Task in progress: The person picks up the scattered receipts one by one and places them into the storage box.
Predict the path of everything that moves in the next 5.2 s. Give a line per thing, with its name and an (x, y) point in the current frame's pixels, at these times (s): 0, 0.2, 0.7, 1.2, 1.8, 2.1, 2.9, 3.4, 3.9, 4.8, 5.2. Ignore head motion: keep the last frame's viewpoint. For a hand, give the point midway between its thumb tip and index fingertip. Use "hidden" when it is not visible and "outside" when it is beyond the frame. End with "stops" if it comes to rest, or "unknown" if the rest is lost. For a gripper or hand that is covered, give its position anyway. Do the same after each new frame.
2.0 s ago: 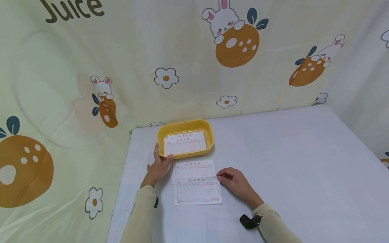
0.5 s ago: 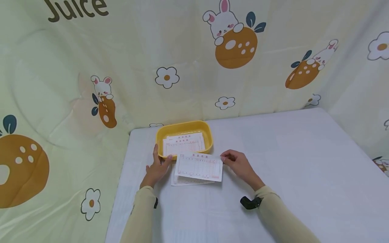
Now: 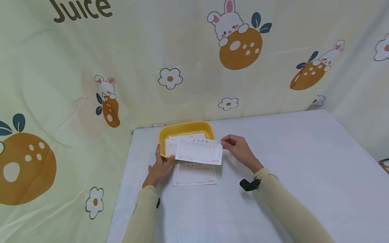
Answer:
white receipt with red print: (199, 151) (197, 145) (191, 134) (187, 130) (187, 127) (188, 137) (187, 144) stops
right hand: (226, 142) (224, 137) (217, 126) (212, 120) (212, 118) (211, 121) (215, 126) (224, 138) (224, 154) (218, 161) (216, 167)

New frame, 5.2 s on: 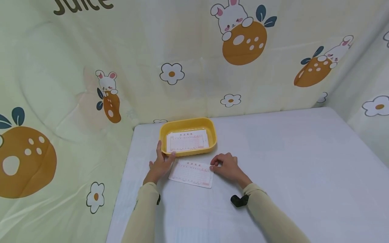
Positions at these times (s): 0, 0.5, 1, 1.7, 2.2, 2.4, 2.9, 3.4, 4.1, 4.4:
white receipt with red print: (191, 173) (192, 173) (194, 172) (196, 172) (196, 173) (196, 172) (197, 168) (196, 157) (191, 136) (189, 131)
right hand: (217, 164) (217, 168) (219, 165) (220, 165) (220, 165) (220, 165) (222, 161) (222, 152) (216, 133) (215, 127)

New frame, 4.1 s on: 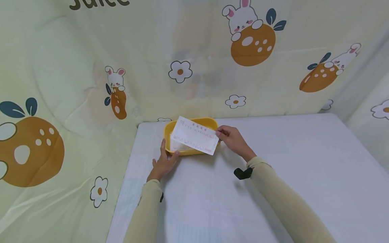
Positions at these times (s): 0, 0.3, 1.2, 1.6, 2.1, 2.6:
right hand: (221, 133) (220, 128) (213, 122) (213, 126) (218, 126) (223, 128)

